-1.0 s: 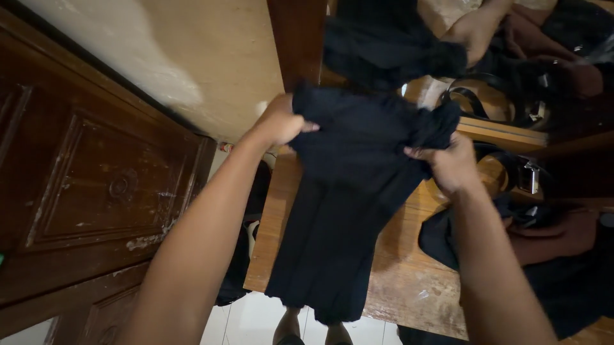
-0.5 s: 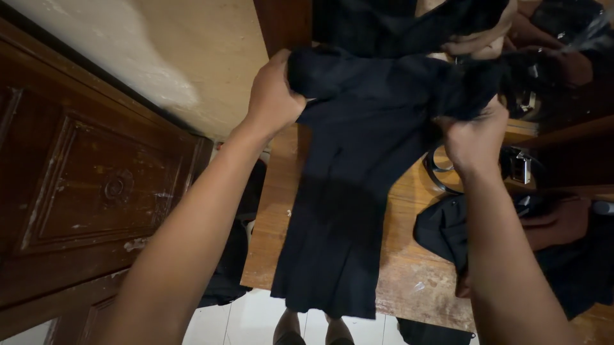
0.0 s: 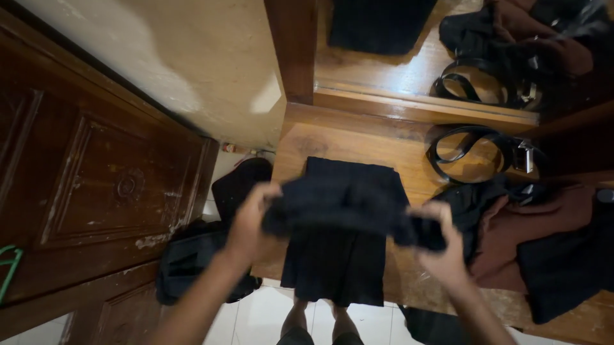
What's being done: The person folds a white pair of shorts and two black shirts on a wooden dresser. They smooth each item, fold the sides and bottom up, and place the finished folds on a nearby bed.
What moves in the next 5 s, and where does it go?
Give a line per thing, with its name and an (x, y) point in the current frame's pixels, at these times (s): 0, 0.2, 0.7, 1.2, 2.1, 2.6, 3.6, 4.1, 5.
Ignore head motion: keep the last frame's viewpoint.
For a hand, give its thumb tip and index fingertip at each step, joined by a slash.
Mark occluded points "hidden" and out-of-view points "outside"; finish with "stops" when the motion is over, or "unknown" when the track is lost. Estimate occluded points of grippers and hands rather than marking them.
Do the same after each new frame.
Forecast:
plain black shirt: (341, 220) (339, 242) (341, 243) (339, 255) outside outside outside outside outside
left hand: (293, 227)/(280, 192) (279, 277)/(282, 256) (291, 248)/(272, 233) (309, 264)/(298, 256) outside outside outside outside outside
right hand: (408, 241)/(417, 214) (390, 295)/(386, 270) (410, 259)/(408, 246) (360, 272)/(359, 264) outside outside outside outside outside

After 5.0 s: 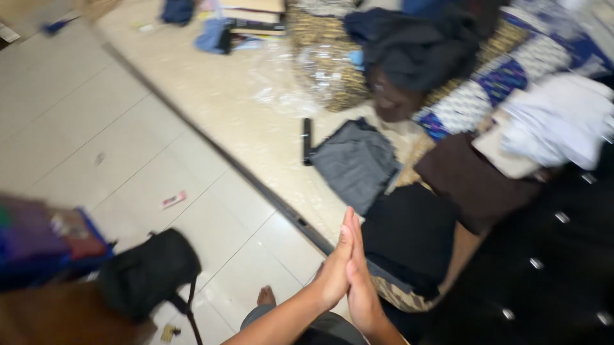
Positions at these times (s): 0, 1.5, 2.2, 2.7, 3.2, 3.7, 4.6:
left hand: (346, 225)/(352, 208) outside outside outside outside unknown
right hand: (353, 260)/(350, 222) outside outside outside outside outside unknown

